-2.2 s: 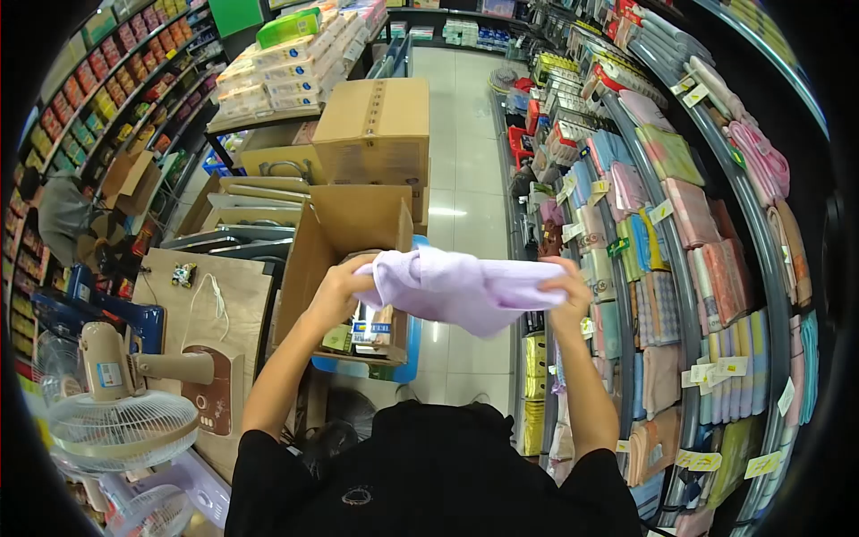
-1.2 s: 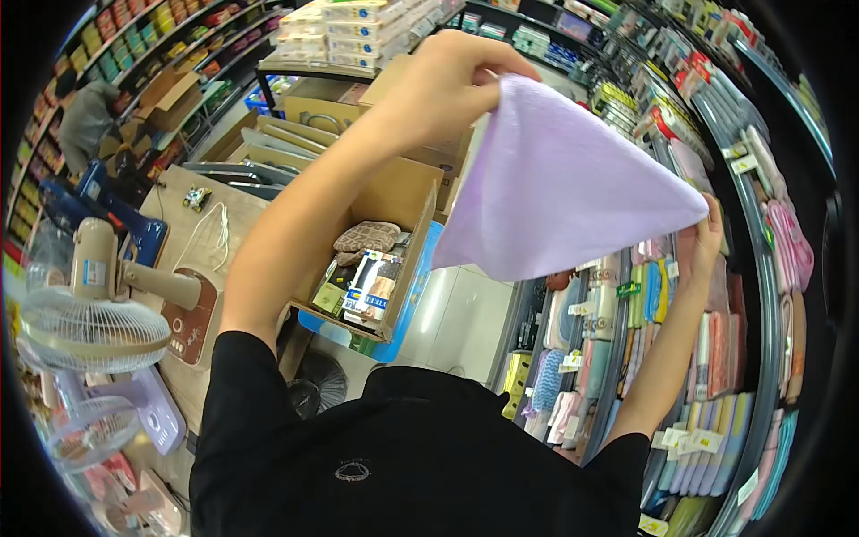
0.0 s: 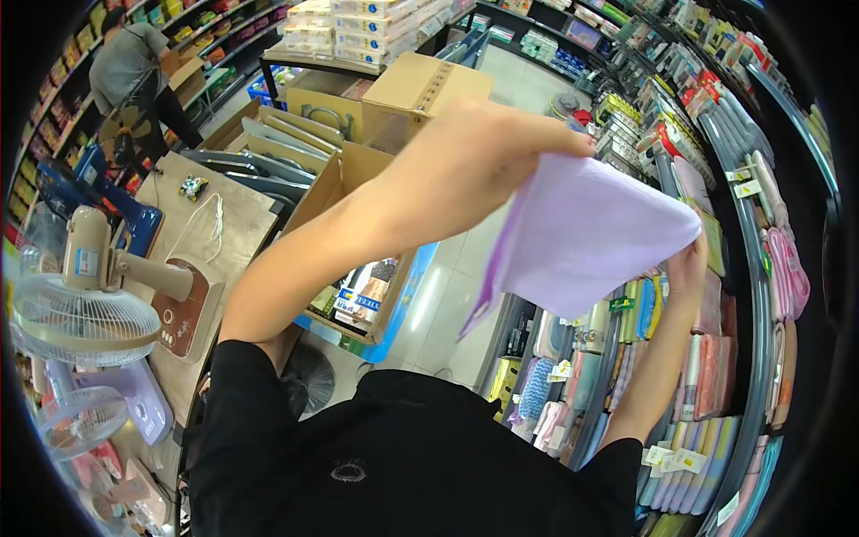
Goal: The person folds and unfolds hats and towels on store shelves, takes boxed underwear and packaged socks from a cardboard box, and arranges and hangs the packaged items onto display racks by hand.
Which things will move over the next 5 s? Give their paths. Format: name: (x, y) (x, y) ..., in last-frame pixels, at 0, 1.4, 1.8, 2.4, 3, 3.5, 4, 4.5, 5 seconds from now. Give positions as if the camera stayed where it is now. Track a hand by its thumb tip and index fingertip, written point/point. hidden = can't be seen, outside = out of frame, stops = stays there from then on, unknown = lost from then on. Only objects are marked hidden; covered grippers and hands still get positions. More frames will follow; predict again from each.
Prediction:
lavender towel: (591, 235) (456, 329) (496, 297) (516, 261) (452, 293) (439, 357) (435, 432) outside outside
left hand: (528, 147)/(575, 144) (392, 264)/(426, 280) (380, 289)/(397, 269) (414, 220)/(429, 200) (381, 230)/(410, 224) (397, 321)/(434, 323) (414, 418)/(433, 409) outside/(466, 532) outside
right hand: (695, 221)/(689, 204) (509, 357)/(501, 336) (577, 352)/(577, 339) (619, 273)/(615, 261) (533, 295)/(524, 289) (445, 357)/(459, 335) (463, 428)/(473, 416) outside/(485, 528) outside

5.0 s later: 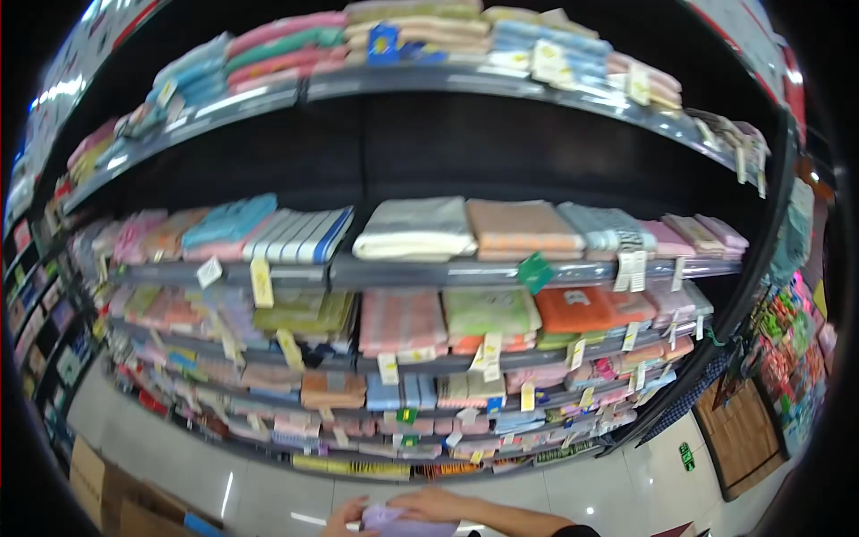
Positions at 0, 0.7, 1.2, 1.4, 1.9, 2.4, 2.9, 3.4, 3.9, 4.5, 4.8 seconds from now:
lavender towel: (396, 521) (335, 466) (328, 483) (325, 488) (349, 501) (389, 493) (403, 508) (366, 499) (324, 478) (309, 467) (268, 438)
left hand: (373, 527)/(365, 504) (308, 469)/(312, 463) unknown
right hand: (400, 517)/(392, 502) (361, 488)/(360, 473) unknown

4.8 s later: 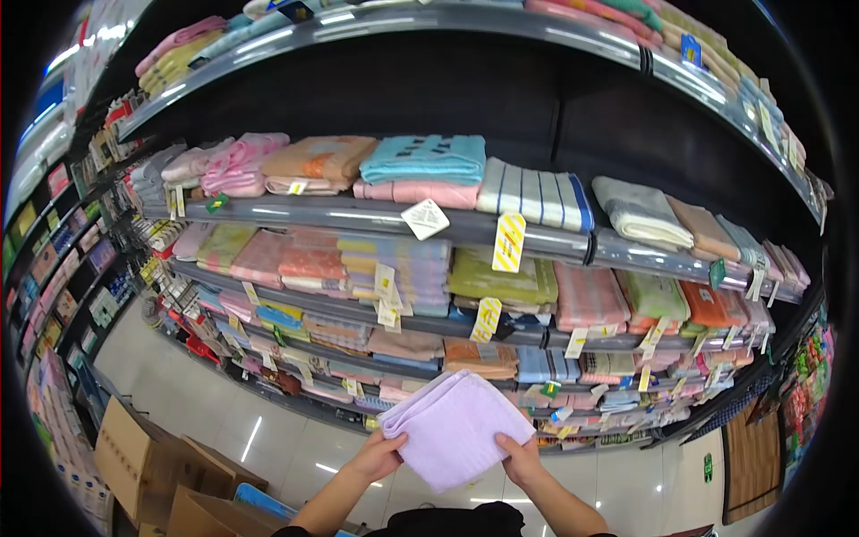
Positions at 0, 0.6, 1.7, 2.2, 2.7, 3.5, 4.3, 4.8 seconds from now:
lavender towel: (454, 427) (427, 99) (437, 140) stops
brown towel with lettering: hidden hidden hidden hidden hidden (190, 520) outside (209, 517)
left hand: (405, 436)/(411, 412) (371, 98)/(374, 96) (402, 122)/(403, 111) (291, 244)/(322, 223) (225, 397)/(257, 392) (216, 498)/(212, 509) outside unknown
right hand: (496, 437)/(505, 411) (476, 76)/(483, 71) (473, 134)/(473, 138) (351, 311)/(341, 283) (258, 447)/(246, 415) (261, 442)/(264, 440) (267, 426)/(273, 425) unknown

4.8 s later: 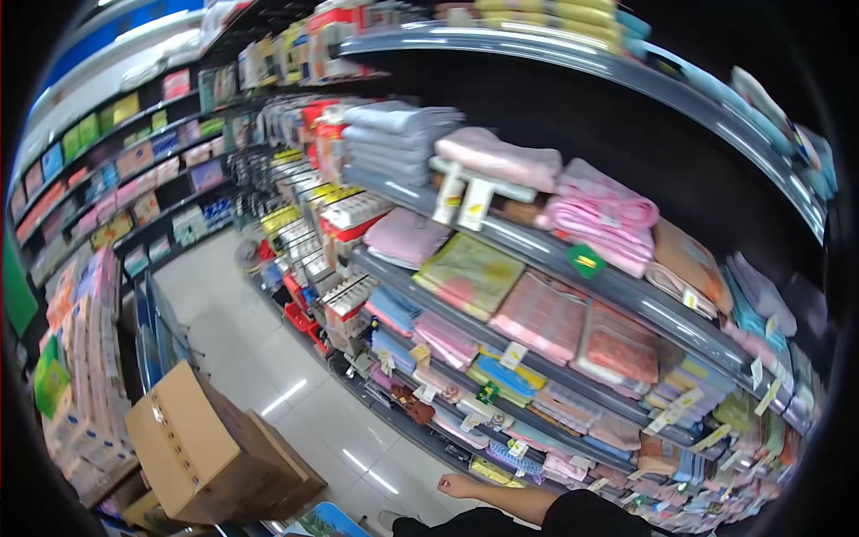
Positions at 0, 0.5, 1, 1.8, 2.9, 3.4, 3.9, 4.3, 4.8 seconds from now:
brown towel with lettering: outside outside (620, 493) outside outside hidden hidden hidden (785, 448)

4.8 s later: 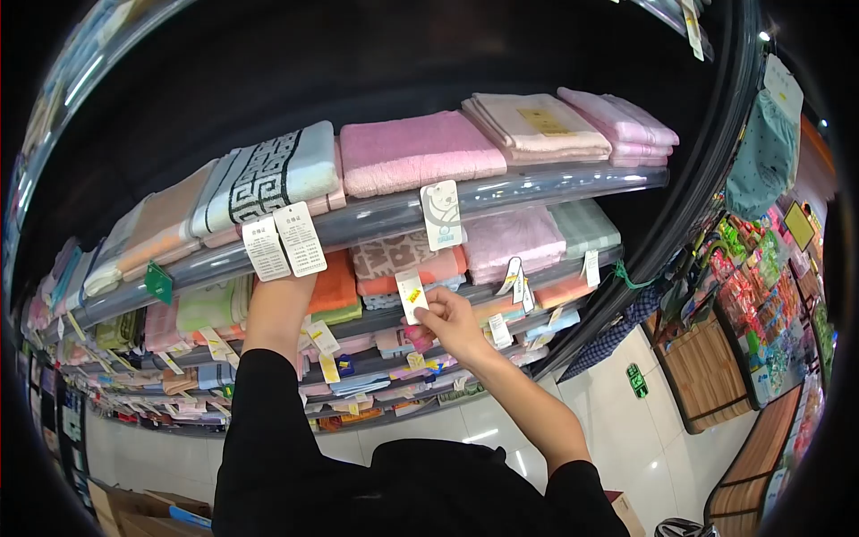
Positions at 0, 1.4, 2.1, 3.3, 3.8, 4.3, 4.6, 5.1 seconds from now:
brown towel with lettering: (400, 255) (424, 244) hidden hidden hidden hidden hidden hidden
left hand: (379, 190)/(378, 177) (363, 481)/(354, 471) outside outside outside outside outside unknown
right hand: (416, 311)/(416, 308) (380, 464)/(382, 465) (237, 521)/(243, 520) (152, 488)/(156, 488) (137, 481)/(139, 479) (127, 487)/(130, 487) (127, 483)/(129, 482) unknown

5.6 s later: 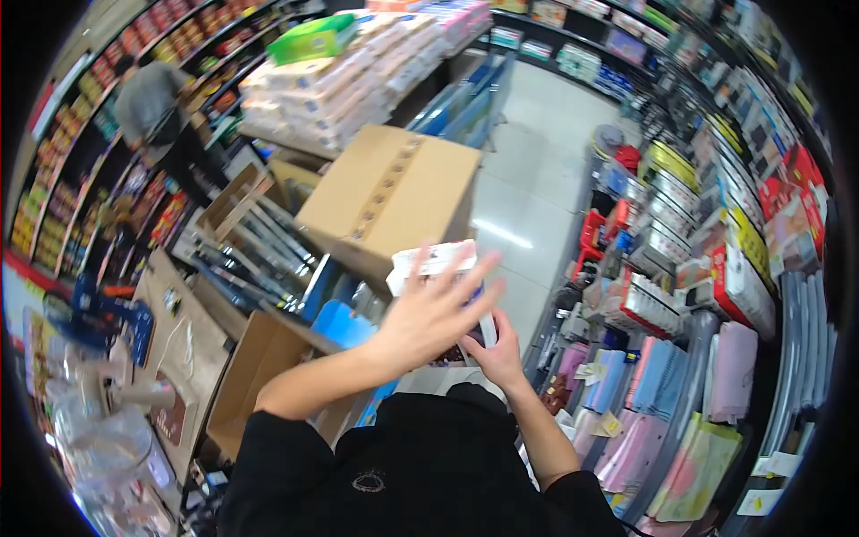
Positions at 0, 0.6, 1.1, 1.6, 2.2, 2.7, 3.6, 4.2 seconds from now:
white and blue underwear boxes: (443, 295) (522, 285) (535, 196) (570, 161) (650, 153) (687, 170) (686, 172) (688, 164)
left hand: (459, 314)/(478, 280) (531, 289)/(515, 273) (534, 195)/(524, 180) (568, 147)/(562, 144) (637, 139)/(644, 131) (673, 147)/(690, 152) stops
right hand: (460, 338)/(480, 309) (527, 311)/(532, 300) (541, 204)/(550, 207) (586, 170)/(580, 175) (641, 154)/(650, 163) (673, 160)/(686, 178) (672, 164)/(683, 186) (678, 151)/(687, 172)

